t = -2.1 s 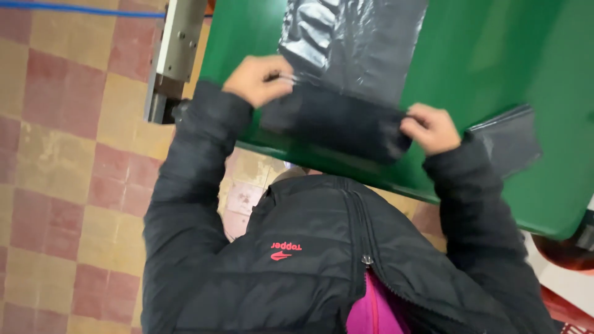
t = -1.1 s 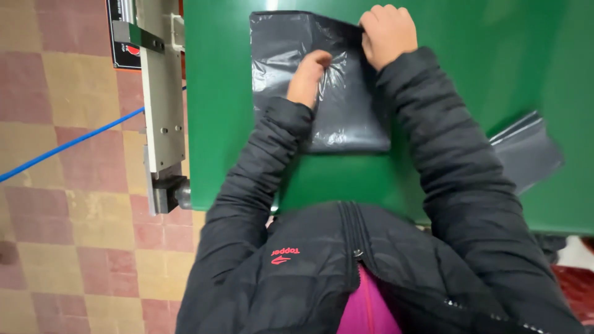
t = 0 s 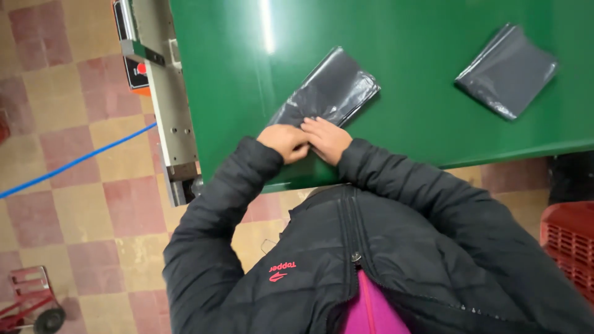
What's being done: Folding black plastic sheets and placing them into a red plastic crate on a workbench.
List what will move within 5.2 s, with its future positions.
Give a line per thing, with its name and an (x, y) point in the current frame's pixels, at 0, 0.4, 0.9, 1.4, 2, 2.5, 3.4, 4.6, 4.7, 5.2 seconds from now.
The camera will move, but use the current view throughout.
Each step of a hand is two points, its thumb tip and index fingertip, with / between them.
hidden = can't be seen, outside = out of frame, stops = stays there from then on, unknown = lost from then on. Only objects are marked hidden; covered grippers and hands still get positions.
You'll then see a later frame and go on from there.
black plastic sheet: (325, 97) (346, 94) (408, 104) (484, 57) (454, 92) outside (562, 284) hidden hidden hidden
black plastic sheet: (508, 71) (508, 71) (508, 71) (493, 86) (476, 102) outside hidden hidden hidden hidden
black plastic sheet: hidden hidden hidden hidden hidden hidden hidden outside (473, 11) (477, 11)
left hand: (303, 144)/(300, 141) (316, 90)/(308, 91) (399, 90)/(394, 82) (471, 37)/(457, 34) (460, 71)/(460, 57) (559, 188)/(592, 178) (476, 177)/(484, 165) (438, 150)/(449, 115) (434, 145)/(448, 103) (429, 127)/(446, 105)
right hand: (313, 146)/(303, 132) (356, 119)/(350, 108) (419, 116)/(427, 109) (513, 53)/(548, 36) (479, 83)/(534, 36) outside (578, 300)/outside (531, 101)/(558, 90) (521, 84)/(561, 74) (525, 96)/(555, 92)

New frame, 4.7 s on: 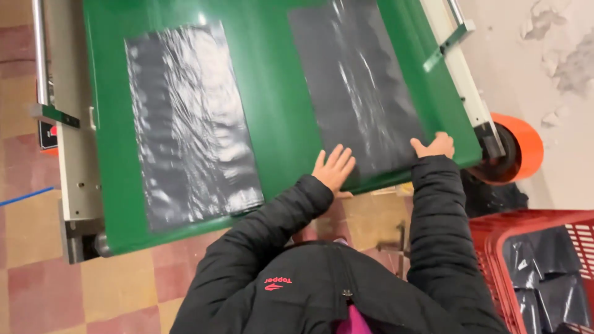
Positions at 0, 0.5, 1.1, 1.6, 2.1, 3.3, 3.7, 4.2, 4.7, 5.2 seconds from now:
black plastic sheet: (357, 88) (364, 89) (337, 92) (331, 86) (330, 92) (353, 127) (336, 121) (340, 110) stops
black plastic sheet: (192, 128) (192, 128) (192, 128) (192, 128) (192, 128) (192, 128) (192, 128) (137, 135) (156, 138) (178, 113)
left hand: (349, 196)/(352, 159) (343, 179)/(352, 161) (289, 79)/(288, 73) (277, 54)/(269, 53) (328, 96)/(335, 83) (328, 118)/(323, 118) (289, 135)/(273, 117) (200, 207)/(191, 183) (160, 198)/(161, 190) (136, 86)/(133, 86)
right hand: (413, 142)/(439, 135) (421, 151)/(442, 148) (424, 66)/(403, 72) (355, 48)/(366, 22) (363, 58)/(363, 50) (358, 144)/(357, 128) (348, 141)/(350, 135) (237, 204)/(208, 182) (253, 183)/(245, 177) (214, 76)/(217, 71)

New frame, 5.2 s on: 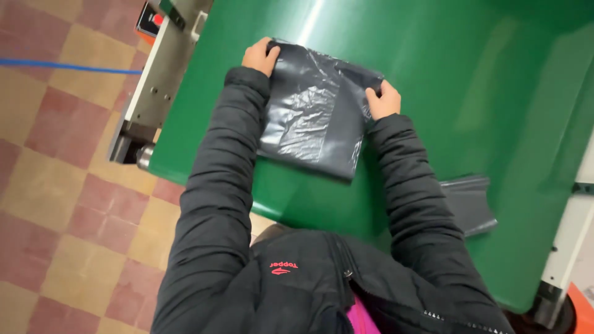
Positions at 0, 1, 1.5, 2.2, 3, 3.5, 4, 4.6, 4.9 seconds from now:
black plastic sheet: (467, 206) (467, 206) (467, 206) (467, 206) (443, 199) (428, 195) (470, 321) hidden hidden
black plastic sheet: (317, 111) (319, 125) (323, 136) (330, 153) (405, 150) (390, 160) (489, 329) hidden hidden
left hand: (278, 44)/(272, 41) (245, 74)/(283, 85) (280, 151)/(279, 146) (332, 141)/(322, 128) (433, 144)/(428, 124) (450, 194)/(465, 188) (470, 258)/(491, 255) (398, 218)/(408, 204) (395, 226)/(400, 214)
right hand: (368, 88)/(373, 84) (350, 149)/(350, 148) (327, 173)/(325, 153) (336, 178)/(336, 164) (446, 163)/(469, 159) (462, 208)/(511, 197) outside outside (399, 316)/(415, 313)

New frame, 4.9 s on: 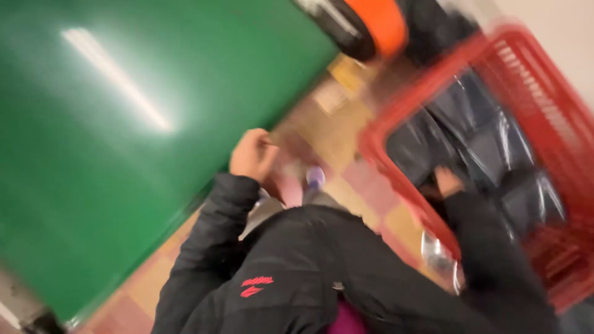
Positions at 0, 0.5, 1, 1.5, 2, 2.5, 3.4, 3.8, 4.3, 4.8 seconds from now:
black plastic sheet: hidden hidden outside outside outside (230, 26) (234, 19) (223, 17) (242, 21) (257, 20)
left hand: (274, 145)/(266, 133) (258, 116)/(253, 125) (268, 105)/(255, 85) (270, 106)/(256, 69) (273, 105)/(251, 79) (206, 117)/(209, 110) (207, 9)/outside (193, 18)/(218, 2) (213, 58)/(184, 43) (246, 50)/(252, 51)
right hand: (422, 186)/(434, 170) (468, 140)/(467, 138) outside (326, 28)/(354, 17) (315, 36)/(326, 21) (326, 39)/(328, 38) outside outside (292, 11)/(281, 5) (274, 63)/(265, 58)

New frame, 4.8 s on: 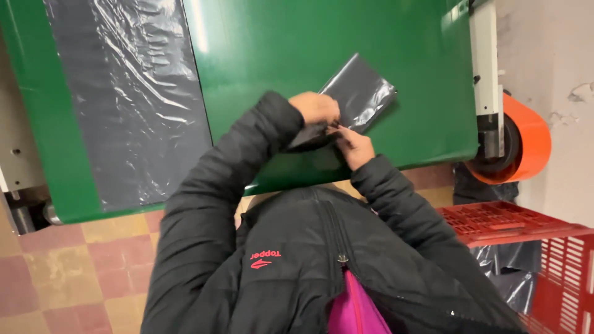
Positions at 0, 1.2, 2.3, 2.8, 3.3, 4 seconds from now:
black plastic sheet: (348, 102) (350, 144) stops
black plastic sheet: (128, 97) (101, 145) (168, 98) (145, 107) (149, 132) (211, 135)
left hand: (327, 122)/(330, 124) (145, 206)/(134, 196) (106, 46)/(96, 44) (131, 89)/(150, 81) (107, 146)/(90, 123) (189, 127)/(190, 129)
right hand: (341, 141)/(336, 133) (173, 208)/(156, 193) (193, 46)/(191, 28) (175, 76)/(170, 67) (199, 150)/(192, 147) (224, 159)/(223, 148)

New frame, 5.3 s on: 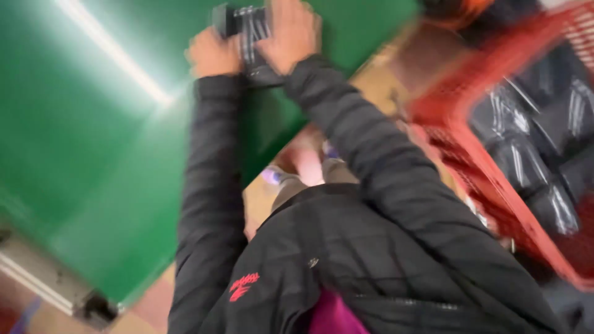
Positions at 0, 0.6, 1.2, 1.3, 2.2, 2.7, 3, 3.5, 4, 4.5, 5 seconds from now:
black plastic sheet: (255, 51) (485, 115) (495, 175) (494, 175) hidden hidden hidden hidden hidden hidden hidden
black plastic sheet: (251, 42) (499, 112) (505, 170) (502, 172) hidden hidden hidden hidden hidden hidden hidden
black plastic sheet: hidden hidden hidden hidden hidden outside outside (210, 43) (202, 19) (202, 10) (218, 27)
left hand: (237, 38)/(213, 29) (355, 102)/(370, 87) (348, 113)/(342, 96) (345, 114)/(337, 98) (299, 109)/(283, 99) (286, 123)/(267, 92) (295, 124)/(272, 93) (261, 146)/(259, 136) (116, 24)/(112, 24) outside (150, 73)/(181, 36)
right hand: (261, 44)/outside (537, 109)/(546, 106) (519, 176)/(524, 168) (515, 179)/(523, 173) outside (340, 4)/outside (356, 9)/outside (370, 26)/(366, 12) outside outside (270, 1)/outside

